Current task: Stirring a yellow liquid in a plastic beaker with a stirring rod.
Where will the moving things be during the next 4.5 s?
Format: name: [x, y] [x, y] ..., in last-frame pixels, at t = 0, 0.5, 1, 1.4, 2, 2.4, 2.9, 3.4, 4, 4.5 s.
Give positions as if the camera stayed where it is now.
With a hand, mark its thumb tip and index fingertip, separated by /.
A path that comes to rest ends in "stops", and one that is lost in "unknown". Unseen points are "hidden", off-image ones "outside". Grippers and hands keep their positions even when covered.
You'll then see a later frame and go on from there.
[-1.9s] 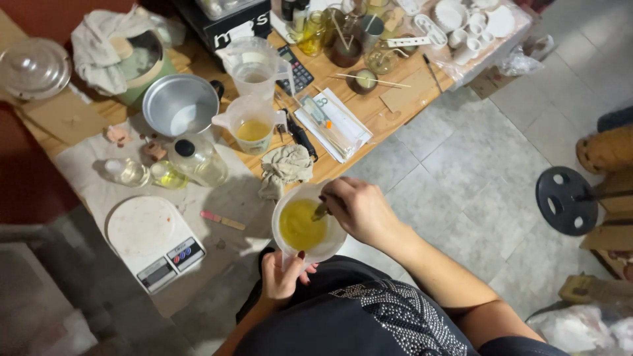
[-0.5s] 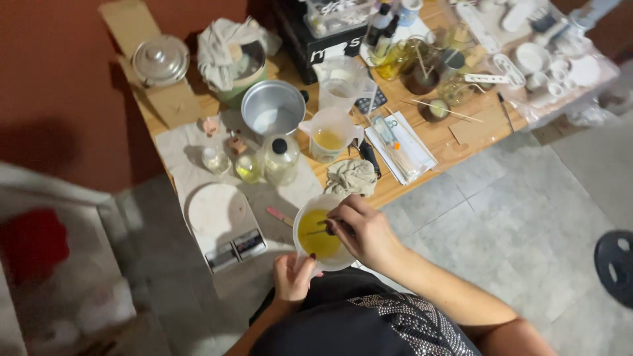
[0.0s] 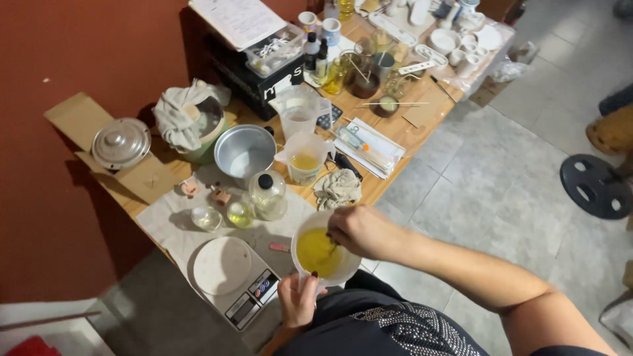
translucent plastic beaker of yellow liquid: [324, 249] [324, 244] [319, 238] [317, 240] [311, 240] [313, 239] [315, 241] [315, 242] [321, 243] [323, 247]
black-handled metal stirring rod: [333, 245] [331, 228] [322, 222] [321, 221] [317, 247] [319, 249] [317, 242] [327, 241] [327, 222] [327, 241]
left hand: [314, 276]/[321, 280] [309, 270]/[317, 280] [305, 264]/[310, 279] [303, 265]/[309, 278] [299, 265]/[307, 279] [300, 268]/[309, 279] [303, 267]/[310, 280] [303, 267]/[310, 282] [306, 270]/[313, 284] [309, 271]/[316, 283]
right hand: [330, 239]/[334, 235] [330, 232]/[333, 230] [323, 224]/[326, 218] [323, 229]/[326, 224] [317, 245]/[320, 240] [319, 248]/[322, 243] [315, 243]/[314, 237] [319, 252]/[319, 240] [324, 233]/[326, 225] [323, 247]/[322, 239]

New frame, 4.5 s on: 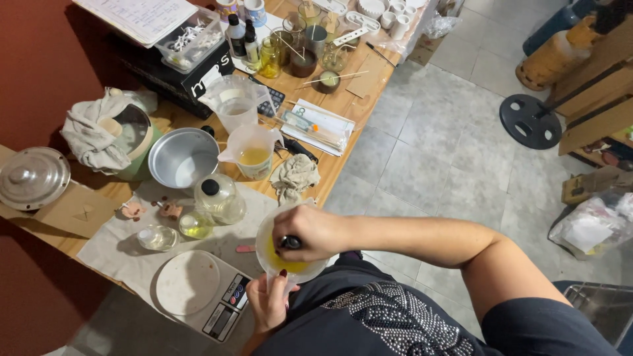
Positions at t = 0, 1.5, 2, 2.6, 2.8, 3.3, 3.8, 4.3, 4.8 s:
black-handled metal stirring rod: [290, 242] [297, 240] [299, 230] [298, 224] [298, 226] [296, 223] [295, 228] [301, 227] [304, 232]
right hand: [287, 250]/[284, 242] [293, 248]/[288, 241] [291, 235]/[286, 227] [292, 235]/[290, 228] [292, 236]/[289, 228] [290, 233]/[288, 226] [289, 235]/[288, 229] [295, 234]/[295, 228] [298, 244]/[296, 236]

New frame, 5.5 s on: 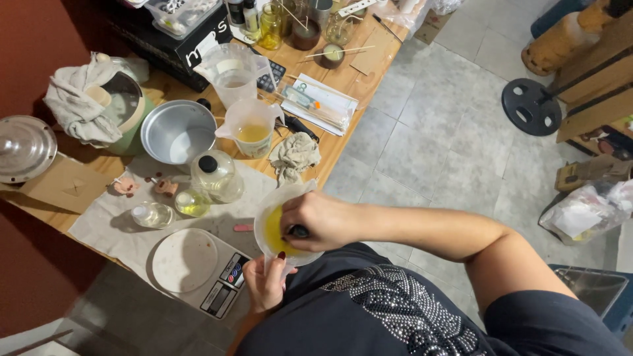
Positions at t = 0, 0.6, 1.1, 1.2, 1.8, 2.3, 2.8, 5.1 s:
black-handled metal stirring rod: [297, 232] [304, 226] [291, 226] [300, 220] [292, 229] [305, 239] [295, 245] [288, 252]
right hand: [294, 239]/[292, 232] [295, 230]/[295, 223] [288, 238]/[284, 229] [293, 228]/[293, 219] [289, 241]/[283, 231] [297, 241]/[298, 232] [290, 252]/[292, 245] [290, 261]/[281, 251]

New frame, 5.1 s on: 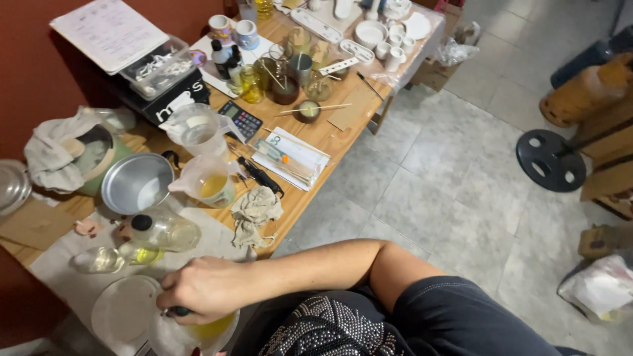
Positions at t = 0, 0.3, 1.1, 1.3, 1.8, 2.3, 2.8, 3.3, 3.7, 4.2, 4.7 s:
translucent plastic beaker of yellow liquid: hidden hidden [199, 300] [209, 287] [247, 263] [242, 267] [230, 279] stops
black-handled metal stirring rod: [179, 311] [181, 335] [193, 305] [185, 284] [230, 252] [227, 256] [213, 269] [207, 281] [216, 265] [216, 266] [209, 271]
right hand: [177, 322]/[172, 310] [187, 347]/[179, 335] [199, 319]/[192, 306] [185, 293]/[185, 280] [228, 259]/[227, 247] [224, 264]/[222, 252] [211, 277]/[206, 266] [203, 290]/[200, 277] [213, 273]/[214, 262] [216, 276]/[212, 262] [206, 279]/[204, 268]

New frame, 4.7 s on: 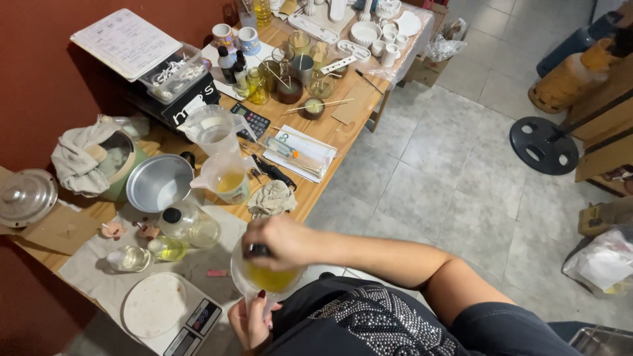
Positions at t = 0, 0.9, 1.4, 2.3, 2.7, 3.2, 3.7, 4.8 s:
black-handled metal stirring rod: [258, 251] [266, 238] [262, 246] [267, 238] [277, 246] [273, 242] [265, 239] [271, 266]
right hand: [257, 258]/[254, 249] [263, 245]/[263, 237] [261, 255]/[259, 244] [266, 250]/[265, 241] [276, 259]/[275, 250] [270, 252]/[271, 246] [262, 248]/[261, 240] [264, 275]/[262, 268]

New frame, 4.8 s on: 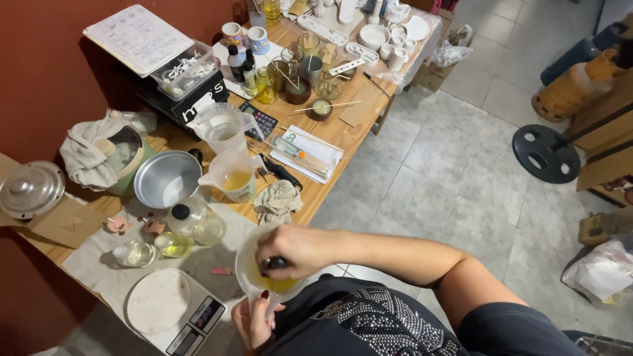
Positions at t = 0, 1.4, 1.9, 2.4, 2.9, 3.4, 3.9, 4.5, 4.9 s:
black-handled metal stirring rod: [276, 263] [268, 267] [271, 270] [276, 269] [278, 268] [282, 261] [283, 258] [278, 236] [281, 248]
right hand: [269, 272]/[267, 265] [262, 275]/[259, 266] [268, 277]/[264, 269] [273, 279]/[267, 272] [276, 282]/[270, 272] [279, 275]/[270, 267] [280, 272]/[271, 264] [277, 249]/[276, 241] [278, 262]/[278, 254]

